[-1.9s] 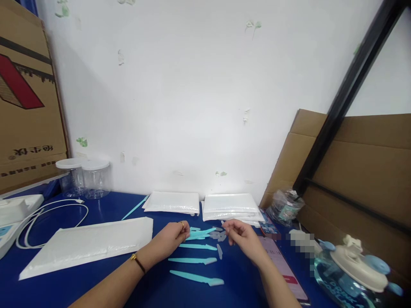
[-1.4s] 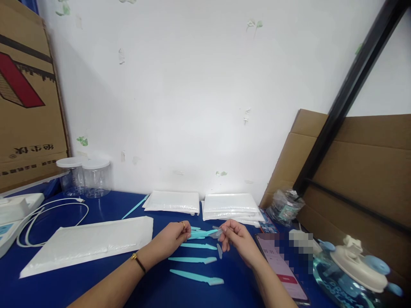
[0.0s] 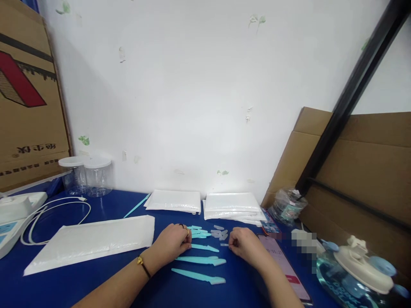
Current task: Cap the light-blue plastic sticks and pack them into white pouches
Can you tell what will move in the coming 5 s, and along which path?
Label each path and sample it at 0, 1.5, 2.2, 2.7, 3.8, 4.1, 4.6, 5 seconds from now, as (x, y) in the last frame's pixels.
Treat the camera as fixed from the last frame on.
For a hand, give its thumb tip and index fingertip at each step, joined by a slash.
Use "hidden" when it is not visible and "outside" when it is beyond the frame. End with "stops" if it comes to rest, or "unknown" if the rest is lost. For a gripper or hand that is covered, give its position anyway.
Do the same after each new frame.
light-blue plastic stick: hidden (196, 239) (204, 246) (204, 245) (200, 251) stops
light-blue plastic stick: hidden hidden hidden hidden hidden (195, 235) (199, 241) (200, 244)
left hand: (190, 245)/(188, 248) (189, 237)/(188, 238) (193, 247)/(192, 249) (191, 239)/(190, 244) (186, 238)/(185, 240) (188, 237)/(187, 239) (191, 239)/(189, 241) (193, 242)/(191, 244)
right hand: (234, 246)/(231, 250) (227, 243)/(223, 243) (235, 247)/(233, 246) (225, 243)/(224, 245) (220, 238)/(219, 241) (215, 235)/(217, 241) (213, 239)/(213, 244) (211, 244)/(210, 248)

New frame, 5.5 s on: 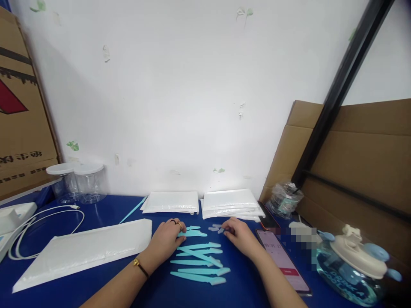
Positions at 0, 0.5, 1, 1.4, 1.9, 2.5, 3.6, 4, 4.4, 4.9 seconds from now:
light-blue plastic stick: (191, 234) (195, 233) (196, 227) (198, 228) (195, 228) (197, 241) (197, 241) (197, 241) hidden hidden
left hand: (184, 236)/(185, 234) (186, 233)/(186, 235) (186, 231)/(186, 234) (187, 230)/(186, 233) (186, 230)/(185, 232) (189, 239)/(191, 235) (182, 234)/(184, 235) (188, 237)/(189, 238) (184, 274)/(185, 265) (196, 234)/(194, 233)
right hand: (228, 232)/(223, 231) (227, 237)/(228, 236) (228, 230)/(225, 232) (217, 232)/(216, 233) (220, 228)/(219, 229) (217, 229)/(215, 230) (217, 229)/(212, 230) (209, 235)/(206, 237) (215, 235)/(213, 236) (203, 234)/(203, 235)

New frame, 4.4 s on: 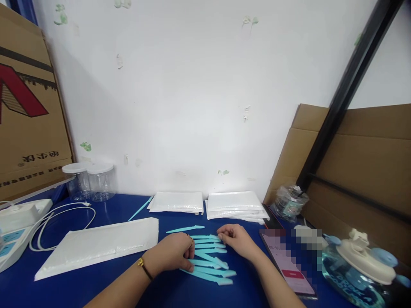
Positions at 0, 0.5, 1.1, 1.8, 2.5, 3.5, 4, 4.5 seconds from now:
bunch of light-blue sticks: hidden hidden hidden hidden hidden (218, 276) (212, 288) hidden
light-blue plastic stick: (186, 228) (186, 228) (202, 232) (206, 234) (208, 237) hidden hidden hidden
left hand: (191, 271)/(191, 263) (202, 233)/(199, 232) (193, 231)/(190, 232) (198, 236)/(196, 232) (201, 240)/(197, 231) (217, 285)/(216, 271) (227, 282)/(223, 283) outside
right hand: (220, 235)/(218, 236) (209, 233)/(208, 235) (218, 226)/(218, 228) (216, 231)/(215, 233) (217, 238)/(215, 230) (228, 283)/(218, 268) (201, 262)/(191, 256) unknown

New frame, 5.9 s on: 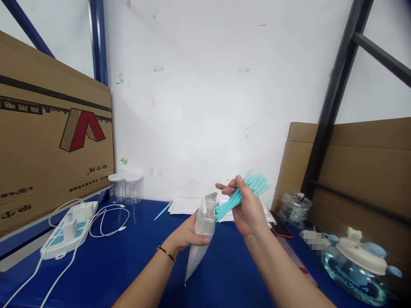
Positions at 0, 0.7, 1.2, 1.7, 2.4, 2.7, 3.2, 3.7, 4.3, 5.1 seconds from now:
white padded pouch: (201, 235) (206, 241) (215, 247) (224, 219) (239, 207) (242, 206) stops
white padded pouch: (185, 205) (185, 205) (185, 205) (185, 205) (195, 204) (209, 228) (218, 238) (212, 228) (184, 217) (151, 224)
bunch of light-blue sticks: (241, 196) (216, 203) hidden hidden hidden hidden hidden hidden hidden hidden
bunch of light-blue sticks: hidden hidden hidden hidden hidden hidden hidden (235, 235) (219, 240) (219, 241)
left hand: (209, 242)/(214, 214) (214, 241)/(216, 212) (209, 230)/(212, 221) (210, 226)/(215, 223) (189, 203)/(192, 201) (194, 231)/(202, 223) (200, 240)/(210, 224) (200, 222)/(207, 210) (173, 209)/(187, 197) unknown
right hand: (239, 176)/(232, 185) (202, 197)/(204, 194) (221, 199)/(218, 198) (245, 196)/(240, 196) (241, 198)/(240, 196) (223, 218)/(219, 219) (225, 232)/(227, 226) (237, 253)/(226, 220) (227, 251)/(220, 228) (240, 255)/(229, 226)

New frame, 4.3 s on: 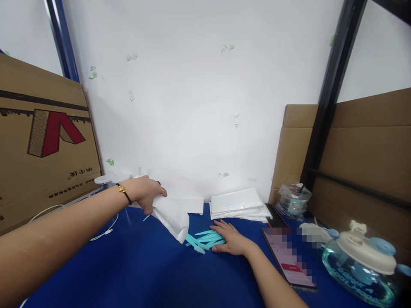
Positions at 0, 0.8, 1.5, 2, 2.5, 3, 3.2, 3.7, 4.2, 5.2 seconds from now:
white padded pouch: (171, 217) (139, 225) (117, 231) stops
bunch of light-blue sticks: (205, 240) (206, 242) (205, 249) (201, 249) (202, 246) (202, 246) (202, 246) (202, 246) (202, 246) hidden
light-blue plastic stick: hidden hidden hidden hidden (200, 226) (195, 214) stops
light-blue plastic stick: hidden hidden hidden hidden hidden (197, 234) (197, 234) (198, 223) hidden hidden
light-blue plastic stick: hidden hidden hidden hidden hidden hidden hidden (197, 243) (203, 236) (201, 225)
light-blue plastic stick: hidden hidden hidden hidden hidden hidden hidden hidden (204, 245) (203, 226)
small clear plastic cap: hidden hidden hidden hidden hidden (226, 219) (225, 223) (219, 221) (218, 222) (216, 223)
right hand: (213, 253)/(209, 226) (227, 256)/(219, 224) (210, 268)/(209, 235) (209, 252)/(206, 230) (215, 222)/(215, 223) (226, 217)/(232, 226) (228, 219)/(234, 225) (217, 221)/(225, 231) (212, 233)/(216, 234) (219, 232)/(222, 232)

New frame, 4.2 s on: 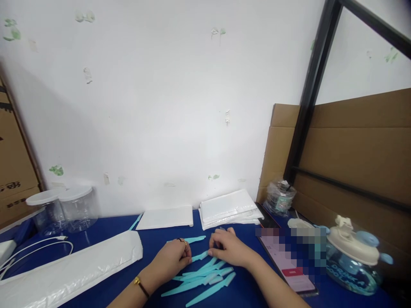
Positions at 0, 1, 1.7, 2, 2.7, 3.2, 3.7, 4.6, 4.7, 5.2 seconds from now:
light-blue plastic stick: (198, 258) (195, 244) (195, 244) hidden hidden hidden hidden hidden hidden hidden
light-blue plastic stick: (200, 270) (198, 247) (195, 246) (195, 246) hidden hidden hidden hidden hidden hidden
light-blue plastic stick: hidden (205, 267) (205, 252) (190, 249) (192, 247) hidden hidden hidden hidden hidden
light-blue plastic stick: (187, 287) (187, 287) (187, 287) (187, 287) (195, 248) (197, 248) hidden hidden hidden hidden
light-blue plastic stick: hidden (206, 274) (206, 274) (206, 274) (206, 274) (203, 260) (195, 250) (197, 245) hidden hidden
light-blue plastic stick: (211, 291) (211, 291) (211, 291) (211, 291) (211, 291) (211, 291) (211, 291) (211, 292) (211, 292) (202, 256)
left hand: (191, 261)/(189, 263) (188, 249)/(187, 251) (191, 253)/(190, 256) (183, 249)/(183, 242) (185, 247)/(183, 249) (196, 263)/(194, 262) (187, 263)/(187, 251) (197, 272)/(195, 263) (202, 283)/(200, 271) (189, 256)/(188, 261)
right hand: (209, 252)/(213, 251) (217, 249)/(219, 247) (220, 256)/(223, 252) (221, 251)/(222, 244) (223, 246)/(224, 241) (223, 267)/(224, 263) (223, 246)/(224, 246) (231, 284)/(228, 269) (229, 291)/(228, 278) (221, 256)/(224, 254)

